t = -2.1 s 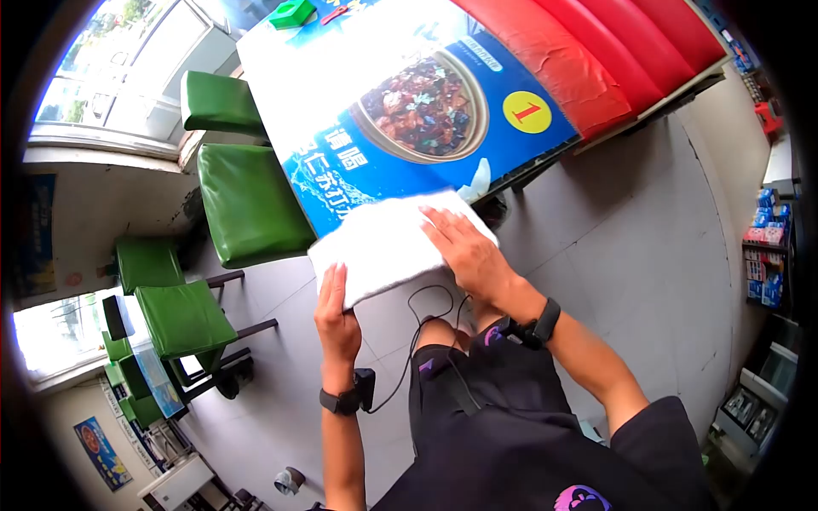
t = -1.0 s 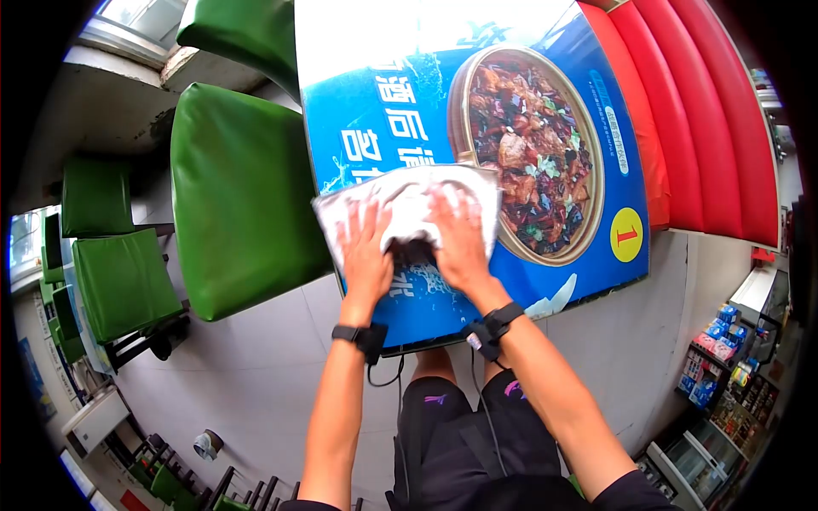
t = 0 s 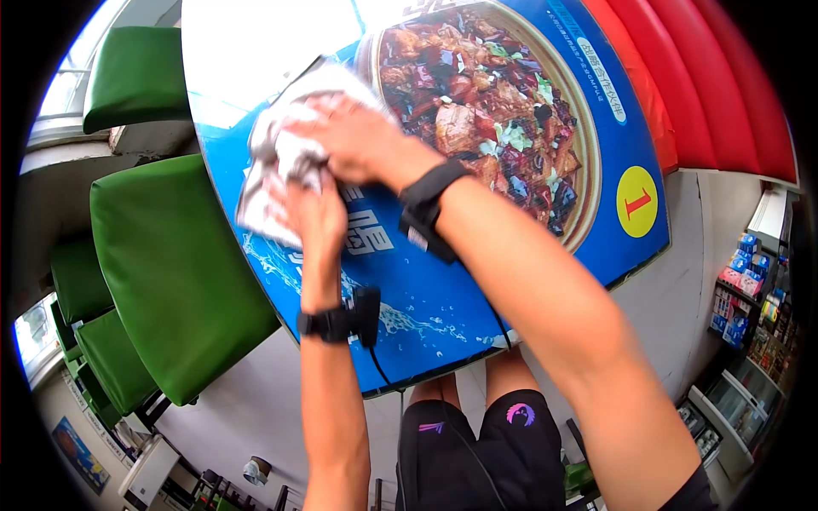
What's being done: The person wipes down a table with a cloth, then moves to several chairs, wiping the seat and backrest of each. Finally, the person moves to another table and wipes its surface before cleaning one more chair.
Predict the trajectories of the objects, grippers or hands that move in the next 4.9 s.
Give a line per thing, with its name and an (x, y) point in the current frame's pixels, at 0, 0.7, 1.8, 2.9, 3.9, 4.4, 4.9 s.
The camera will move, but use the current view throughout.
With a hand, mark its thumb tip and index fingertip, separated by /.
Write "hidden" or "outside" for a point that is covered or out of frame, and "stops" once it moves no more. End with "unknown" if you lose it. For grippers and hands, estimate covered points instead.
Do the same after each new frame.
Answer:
white cloth: (304, 143) (388, 74) (553, 185) (642, 232) (414, 289) (451, 313) (384, 362)
left hand: (334, 171)/(300, 164) (415, 111)/(383, 102) (552, 240)/(524, 212) (636, 257)/(645, 224) (400, 339)/(399, 301) (429, 352)/(443, 321) (379, 388)/(373, 359)
right hand: (330, 158)/(293, 130) (425, 87)/(387, 54) (587, 205)/(569, 170) (638, 257)/(645, 227) (443, 318)/(429, 282) (485, 346)/(472, 309) (441, 390)/(407, 363)

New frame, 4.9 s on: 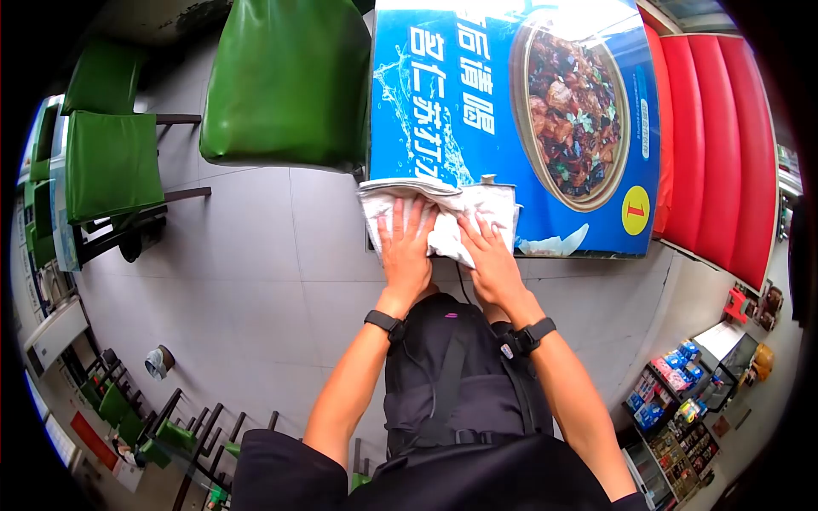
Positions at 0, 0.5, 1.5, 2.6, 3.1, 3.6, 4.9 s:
white cloth: (441, 217) (450, 210) (512, 246) (650, 256) (657, 243) (713, 244) (682, 316)
left hand: (418, 243)/(438, 207) (402, 242)/(434, 207) (461, 273)/(493, 251) (631, 266)/(647, 254) (645, 259)/(657, 244) (704, 241)/(704, 235) (673, 312)/(675, 309)
right hand: (473, 264)/(462, 224) (494, 255)/(481, 211) (554, 285)/(541, 272) (665, 288)/(664, 280) (669, 273)/(668, 267) (723, 250)/(721, 243) (686, 332)/(683, 325)

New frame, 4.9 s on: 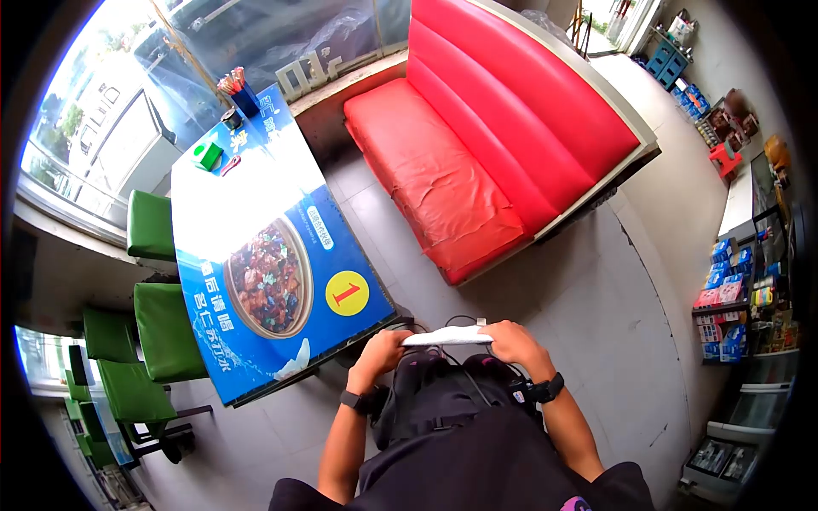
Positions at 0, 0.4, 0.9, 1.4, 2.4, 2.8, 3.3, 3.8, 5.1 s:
white cloth: (446, 336) (435, 403) (399, 421) (245, 347) (245, 369) (234, 336) (284, 340) (267, 371) (330, 314)
left hand: (403, 348)/(413, 341) (396, 414)/(404, 406) (363, 429)/(372, 423) (224, 374)/(229, 353) (245, 390)/(243, 367) (231, 363)/(228, 342) (274, 361)/(277, 339) (281, 384)/(273, 366) (328, 341)/(326, 323)
right hand: (493, 339)/(479, 336) (479, 402)/(463, 398) (439, 423)/(429, 420) (276, 364)/(265, 345) (265, 382)/(250, 361) (249, 355)/(239, 332) (300, 363)/(293, 340) (289, 375)/(274, 363) (340, 327)/(332, 310)

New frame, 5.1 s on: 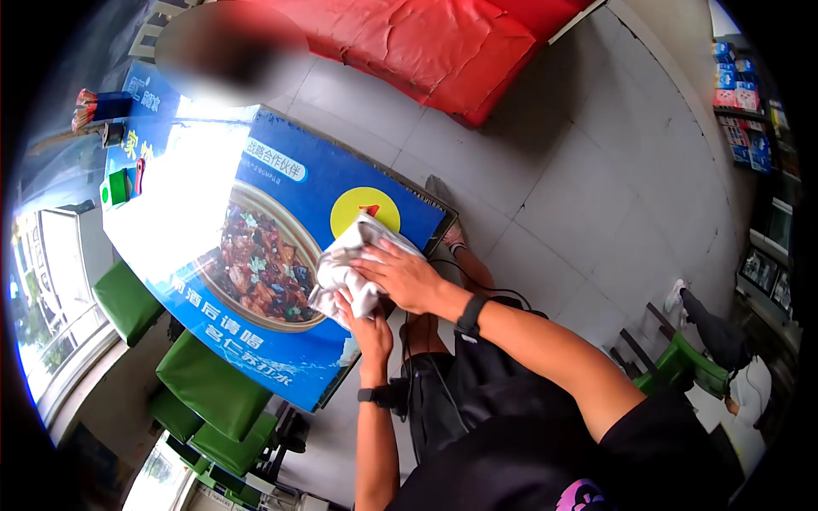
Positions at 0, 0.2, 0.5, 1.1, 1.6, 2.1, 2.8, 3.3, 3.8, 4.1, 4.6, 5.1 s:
white cloth: (358, 266) (353, 206) (391, 226) (347, 212) (285, 276) (232, 329) (267, 369) (241, 360) (243, 355) (301, 377) (307, 381) (295, 378)
left hand: (375, 298)/(359, 276) (376, 239)/(362, 218) (400, 267)/(397, 232) (359, 245)/(348, 220) (305, 292)/(282, 272) (250, 337)/(235, 326) (280, 379)/(264, 368) (261, 372)/(246, 362) (263, 369)/(245, 360) (313, 392)/(297, 378) (328, 392)/(308, 380) (318, 389)/(298, 379)
right hand: (382, 278)/(357, 262) (381, 223)/(361, 199) (409, 249)/(402, 216) (359, 233)/(353, 195) (306, 292)/(294, 259) (253, 339)/(233, 323) (290, 380)/(273, 368) (261, 370)/(246, 360) (265, 367)/(251, 357) (322, 384)/(306, 376) (326, 390)/(314, 382) (314, 390)/(295, 382)

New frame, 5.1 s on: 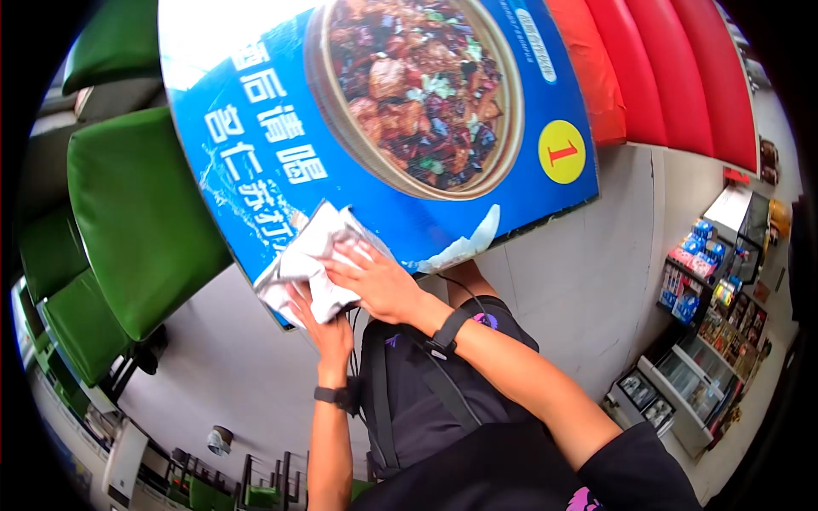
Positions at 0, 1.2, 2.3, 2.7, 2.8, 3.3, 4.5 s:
white cloth: (320, 262) (540, 196) (549, 178) (468, 216) (424, 230) (329, 284) (224, 394)
left hand: (338, 294)/(316, 268) (528, 239)/(530, 213) (527, 236)/(534, 200) (434, 272)/(451, 229) (395, 284)/(408, 242) (330, 328)/(323, 298) (200, 397)/(207, 386)
right hand: (357, 291)/(332, 266) (563, 225)/(553, 203) (563, 215)/(565, 183) (476, 257)/(479, 219) (433, 273)/(434, 235) (353, 318)/(342, 288) (258, 404)/(253, 394)

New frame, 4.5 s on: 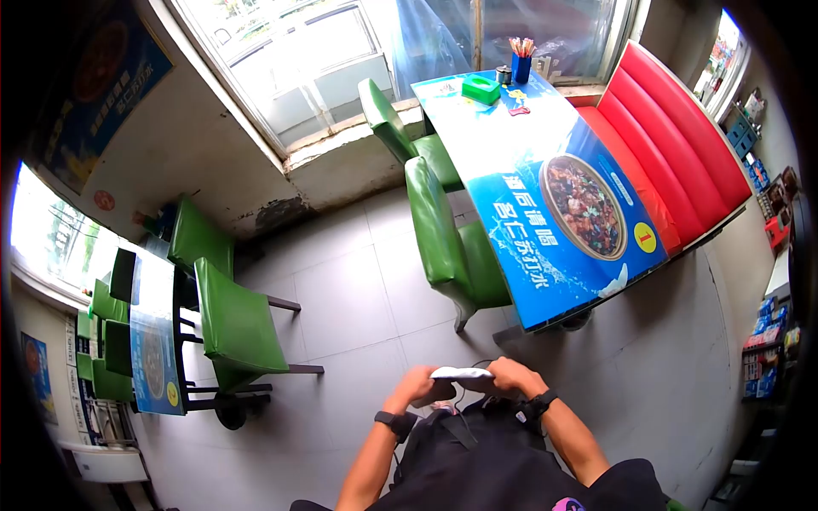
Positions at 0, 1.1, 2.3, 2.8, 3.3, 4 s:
white cloth: (460, 377) (433, 203) (433, 200) (435, 201) (437, 213) (414, 227)
left hand: (431, 378)/(442, 371) (429, 217)/(446, 200) (434, 208)/(451, 206) (437, 211)/(449, 209) (443, 227)/(453, 223) (369, 235)/(388, 220)
right hand: (497, 382)/(489, 379) (439, 240)/(440, 226) (437, 233)/(439, 215) (442, 239)/(439, 219) (449, 243)/(443, 223) (416, 256)/(414, 235)

